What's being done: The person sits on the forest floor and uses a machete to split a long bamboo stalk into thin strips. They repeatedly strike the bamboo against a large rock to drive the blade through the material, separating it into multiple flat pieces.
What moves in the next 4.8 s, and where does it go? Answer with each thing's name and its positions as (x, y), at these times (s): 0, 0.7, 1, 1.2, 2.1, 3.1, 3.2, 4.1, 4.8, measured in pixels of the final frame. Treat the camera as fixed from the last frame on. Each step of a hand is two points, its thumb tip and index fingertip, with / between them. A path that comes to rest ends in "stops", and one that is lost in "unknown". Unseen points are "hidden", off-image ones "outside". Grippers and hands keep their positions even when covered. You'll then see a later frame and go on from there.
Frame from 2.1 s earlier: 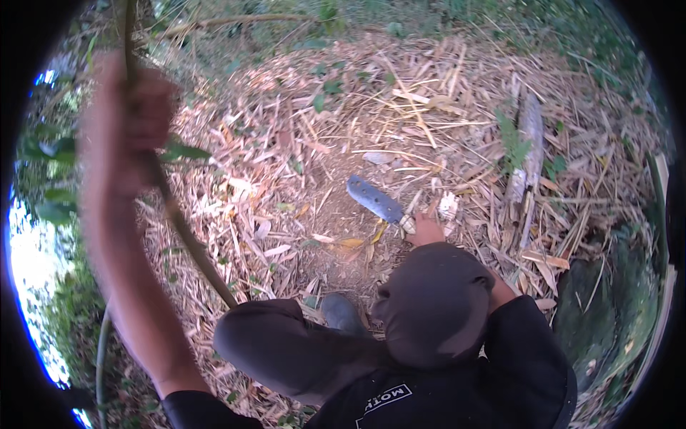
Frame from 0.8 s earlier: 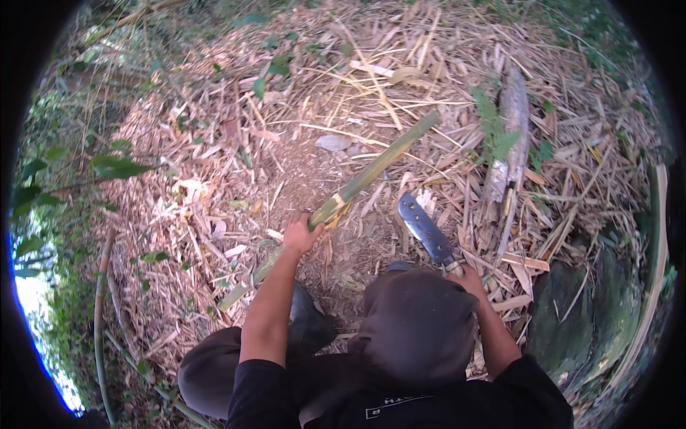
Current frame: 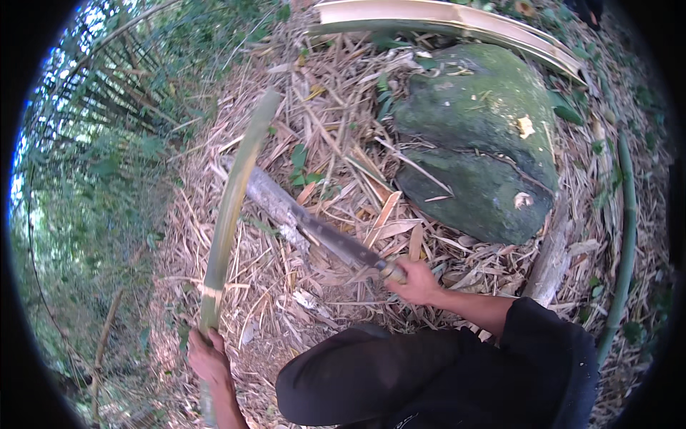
machete with wooden handle: (359, 255) (559, 172) (566, 193) (586, 168) (526, 97) (542, 117) (541, 113) (539, 109) (520, 91)
flat split bamboo strip: (211, 300) (244, 167) (264, 169) (296, 180) (284, 202) (283, 206) (288, 206) (294, 205) (308, 217)
left hand: (208, 329)/(200, 336) (222, 197)/(205, 204) (238, 195)/(221, 202) (271, 195)/(252, 203) (290, 193)/(268, 209) (296, 196)/(277, 204) (300, 196)/(281, 206) (306, 207)/(286, 197) (316, 210)/(299, 214)
right hand: (388, 282)/(395, 269) (555, 232)/(569, 217) (545, 250)/(557, 239) (570, 221)/(590, 207) (550, 152)/(559, 140) (551, 161)/(549, 163) (553, 167)/(558, 165) (540, 160)/(546, 156) (541, 142)/(551, 131)

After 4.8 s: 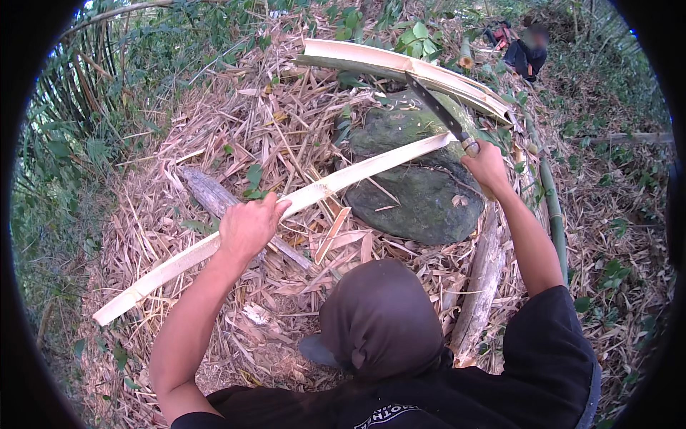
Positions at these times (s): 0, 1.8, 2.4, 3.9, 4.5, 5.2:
machete with wooden handle: (450, 122) (492, 55) (468, 121) (469, 116) (456, 137) (454, 129)
flat split bamboo strip: (277, 210) (258, 198) (274, 196) (284, 199) stops
left hand: (287, 202)/(267, 208) (284, 187)/(257, 193) (292, 186)/(267, 195) (291, 188)/(266, 203) (293, 181)/(271, 210) (306, 177)/(288, 200)
right hand: (466, 158)/(474, 150) (482, 103)/(487, 98) (475, 156)/(482, 153) (475, 158)/(483, 154) (467, 171)/(476, 161) (466, 164)/(476, 153)

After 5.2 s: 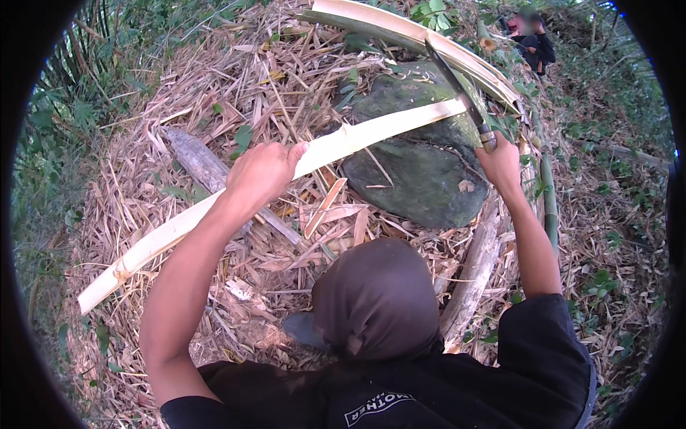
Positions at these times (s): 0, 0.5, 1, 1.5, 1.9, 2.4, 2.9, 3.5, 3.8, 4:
machete with wooden handle: (472, 109) (546, 54) (473, 116) (473, 119) (481, 113) (474, 109) (473, 104) (536, 55) (459, 105) (465, 108)
flat split bamboo strip: (281, 171) (282, 177) (288, 179) (288, 179) (287, 188) (307, 195) (289, 183) (282, 187) (288, 182) (284, 176)
left hand: (306, 143)/(282, 168) (310, 148)/(288, 175) (342, 167)/(310, 156) (305, 180)/(299, 169) (316, 197)/(302, 191) (331, 186)/(319, 203) (311, 155)/(295, 188) (305, 156)/(289, 186) (318, 153)/(302, 183) (317, 146)/(300, 174)
right hand: (480, 149)/(491, 138) (519, 95)/(526, 89) (484, 158)/(493, 147) (483, 161)/(489, 155) (482, 155)/(489, 150) (484, 151)/(493, 145) (481, 142)/(489, 136) (512, 105)/(516, 101) (476, 146)/(485, 140) (476, 145)/(484, 143)

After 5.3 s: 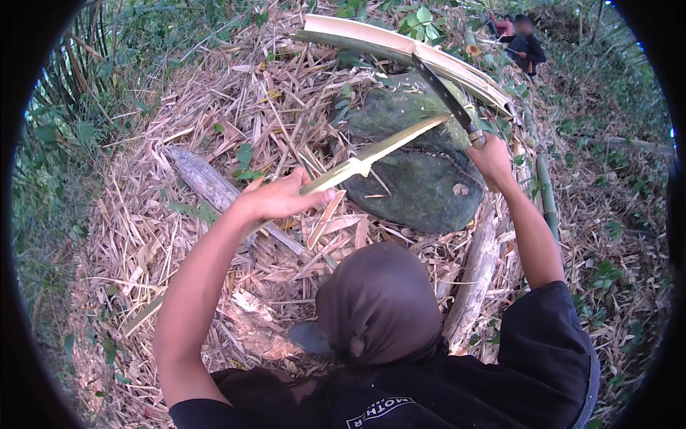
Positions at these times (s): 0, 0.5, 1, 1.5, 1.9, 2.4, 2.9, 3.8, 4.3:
machete with wooden handle: (459, 112) (458, 109) (470, 103) (472, 92) (458, 110) (472, 125) (472, 119) (480, 82) (455, 110)
flat split bamboo strip: (296, 196) (286, 201) (291, 195) (288, 197) (290, 192) (280, 190) (293, 193) (287, 195) (287, 194)
left hand: (323, 189)/(300, 193) (306, 194)/(305, 178) (319, 187)/(302, 195) (312, 189)/(293, 198) (319, 186)/(298, 193) (299, 186)/(287, 177) (322, 197)/(299, 186) (303, 186)/(303, 180) (310, 184)/(308, 177)
right hand: (470, 147)/(477, 143) (471, 144)/(477, 143) (480, 140)/(486, 137) (483, 133)/(486, 129) (470, 144)/(478, 140) (477, 147)/(477, 151) (481, 154)/(486, 156) (491, 126)/(493, 127) (468, 146)/(475, 142)

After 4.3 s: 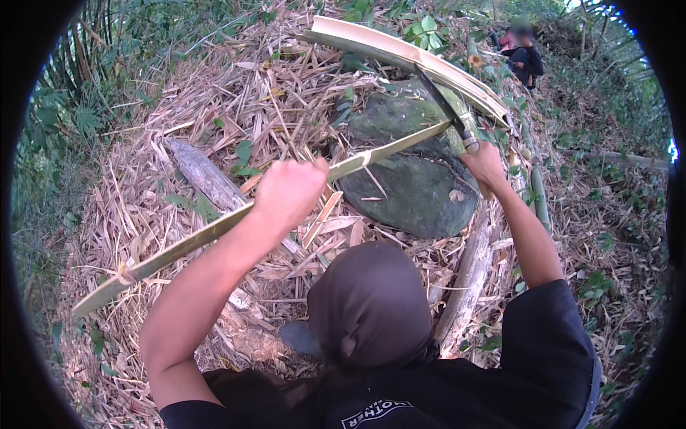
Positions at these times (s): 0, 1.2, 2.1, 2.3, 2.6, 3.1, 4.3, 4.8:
machete with wooden handle: (453, 118) (466, 159) (311, 262) (311, 262) (311, 262) (311, 262) (310, 267) (480, 209)
flat split bamboo strip: (285, 192) (276, 203) (192, 383) (198, 378) (201, 369) (202, 349) (177, 279) (300, 157)
left hand: (309, 183)/(307, 175) (273, 217)/(259, 208) (200, 410)/(193, 418) (210, 415)/(201, 422) (213, 404)/(203, 412) (204, 362)/(207, 390) (179, 300)/(161, 314) (295, 166)/(268, 162)
right hand: (464, 154)/(471, 151) (449, 200)/(446, 200) (215, 244)/(191, 212) (216, 251)/(216, 231) (227, 249)/(231, 235) (214, 231)/(225, 223) (332, 292)/(336, 275) (462, 241)/(461, 237)

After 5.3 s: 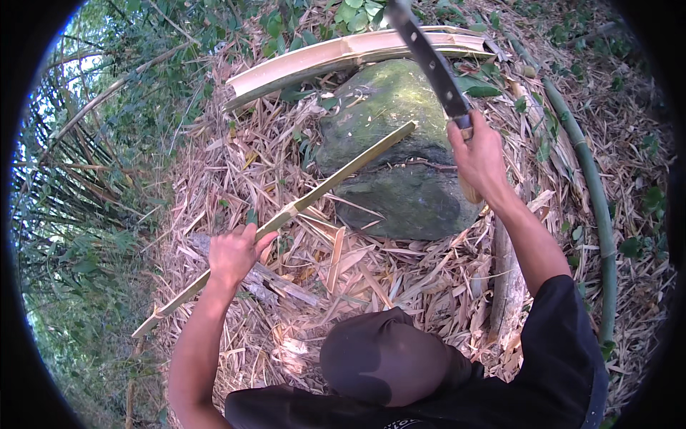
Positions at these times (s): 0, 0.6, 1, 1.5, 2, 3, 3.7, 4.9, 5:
machete with wooden handle: (446, 88) (421, 117) (421, 110) (445, 79) (416, 111) (428, 96) (414, 114) (402, 104) (405, 94)
flat split bamboo strip: (274, 223) (274, 225) (276, 227) (277, 220) (275, 225) (271, 226) (275, 237) (244, 227) (245, 227)
left hand: (273, 235)/(248, 239) (273, 238)/(248, 242) (274, 237)/(249, 241) (274, 232)/(250, 237) (275, 238)/(251, 241) (271, 235)/(248, 238) (270, 257)/(258, 239) (248, 228)/(229, 233) (249, 230)/(229, 236)
right hand: (452, 129)/(461, 127) (435, 142)/(445, 139) (435, 138)/(443, 136) (444, 118)/(451, 118) (432, 134)/(440, 129) (437, 130)/(445, 129) (428, 143)/(437, 138) (430, 130)/(436, 122) (432, 123)/(436, 117)

